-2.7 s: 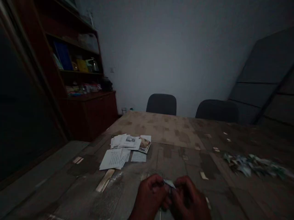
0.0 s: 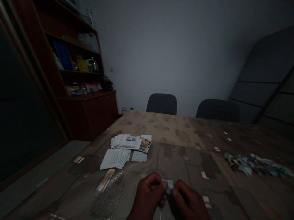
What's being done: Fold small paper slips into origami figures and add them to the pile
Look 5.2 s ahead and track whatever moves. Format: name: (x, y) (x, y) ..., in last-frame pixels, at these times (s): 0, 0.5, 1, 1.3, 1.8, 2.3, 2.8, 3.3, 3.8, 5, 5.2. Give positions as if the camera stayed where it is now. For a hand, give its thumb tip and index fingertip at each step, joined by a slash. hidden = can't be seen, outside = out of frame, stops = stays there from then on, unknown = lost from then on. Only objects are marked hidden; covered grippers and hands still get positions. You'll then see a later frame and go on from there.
small folded paper slip: (169, 186) (169, 183) (170, 190) (171, 194) (171, 194) (173, 195) (173, 198) (174, 194) (175, 191) (172, 185) (171, 186)
left hand: (170, 180)/(162, 189) (171, 180)/(165, 184) (173, 182)/(167, 191) (175, 187)/(169, 192) (174, 187)/(168, 194) (175, 191)/(168, 198) (176, 192)/(168, 199) (176, 191)/(169, 196) (171, 184)/(171, 194) (173, 185)/(165, 186) (171, 181)/(165, 184)
right hand: (172, 187)/(176, 203) (173, 187)/(173, 193) (175, 184)/(175, 193) (174, 185)/(173, 192) (175, 183)/(173, 190) (175, 181)/(176, 195) (173, 182)/(177, 196) (176, 183)/(178, 194) (176, 178)/(178, 189) (175, 183)/(179, 190) (172, 188)/(178, 196)

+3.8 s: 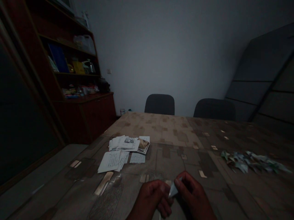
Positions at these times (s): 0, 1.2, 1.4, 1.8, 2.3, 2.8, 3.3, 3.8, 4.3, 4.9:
small folded paper slip: (173, 191) (171, 185) (169, 186) (168, 189) (169, 195) (170, 196) (168, 194) (168, 192) (168, 190) (170, 185)
left hand: (169, 184)/(170, 194) (171, 185)/(164, 187) (169, 181)/(163, 184) (168, 182)/(163, 186) (172, 186)/(166, 190) (175, 188)/(167, 193) (170, 184)/(167, 191) (169, 181)/(166, 188) (169, 180)/(165, 186) (167, 179)/(161, 186)
right hand: (174, 178)/(176, 188) (173, 183)/(178, 190) (170, 189)/(176, 196) (169, 190)/(175, 199) (172, 193)/(174, 204) (175, 193)/(176, 205) (173, 193)/(175, 204) (170, 188)/(174, 198) (170, 187)/(174, 196) (170, 186)/(170, 192)

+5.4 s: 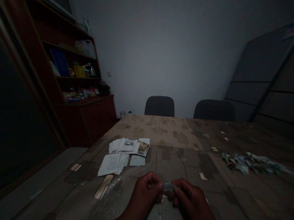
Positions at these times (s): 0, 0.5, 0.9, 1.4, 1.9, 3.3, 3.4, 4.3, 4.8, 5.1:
left hand: (166, 182)/(161, 188) (167, 186)/(165, 197) (167, 184)/(164, 195) (166, 184)/(169, 198) (164, 178)/(169, 194) (170, 188)/(171, 199) (169, 188)/(172, 199) (170, 186)/(170, 194) (169, 187)/(171, 192) (172, 195)/(172, 189)
right hand: (172, 185)/(170, 196) (173, 188)/(172, 195) (175, 184)/(172, 194) (173, 185)/(173, 196) (179, 191)/(177, 195) (173, 195)/(171, 194) (173, 195)/(171, 194) (173, 196)/(170, 192) (174, 195)/(173, 198) (175, 190)/(175, 195)

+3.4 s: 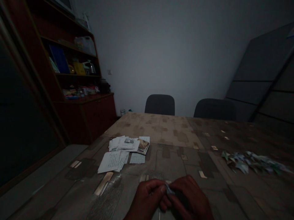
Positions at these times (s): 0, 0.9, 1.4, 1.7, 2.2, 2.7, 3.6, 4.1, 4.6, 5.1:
left hand: (169, 185)/(171, 196) (170, 184)/(170, 191) (169, 185)/(170, 190) (172, 193)/(171, 187) (174, 194)/(167, 190) (171, 192)/(167, 187) (171, 195)/(165, 195) (170, 194)/(164, 195) (170, 192)/(164, 193) (169, 196)/(167, 196)
right hand: (173, 193)/(170, 192) (173, 194)/(169, 190) (174, 193)/(173, 195) (175, 188)/(175, 193) (174, 190)/(173, 192) (175, 190)/(170, 186) (176, 185)/(172, 183) (172, 193)/(168, 184) (174, 188)/(168, 186) (174, 194)/(168, 186)

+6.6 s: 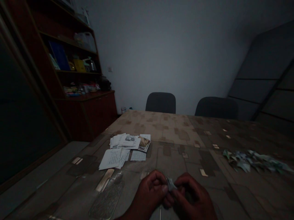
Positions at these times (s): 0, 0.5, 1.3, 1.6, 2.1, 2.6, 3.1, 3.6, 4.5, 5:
left hand: (169, 188)/(165, 187) (169, 185)/(164, 185) (169, 185)/(165, 175) (170, 185)/(162, 183) (171, 186)/(165, 182) (169, 192)/(169, 183) (169, 191)/(169, 183) (171, 190)/(169, 184) (169, 183)/(170, 183) (169, 187)/(170, 179)
right hand: (173, 188)/(175, 191) (175, 188)/(173, 188) (174, 186)/(171, 184) (176, 182)/(172, 181) (174, 182)/(171, 182) (173, 183)/(172, 180) (174, 183)/(171, 180) (174, 184)/(171, 181) (175, 183)/(173, 180) (174, 181)/(174, 173)

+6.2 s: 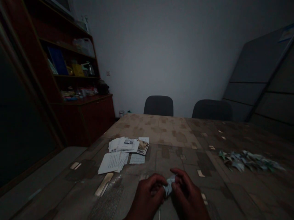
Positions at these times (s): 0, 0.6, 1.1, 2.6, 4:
small folded paper slip: (169, 186) (168, 180) (168, 182) (166, 180) (167, 182)
right hand: (173, 182)/(170, 173) (171, 184)/(166, 176) (171, 182)/(166, 177) (168, 189)/(165, 176) (170, 182)/(169, 187)

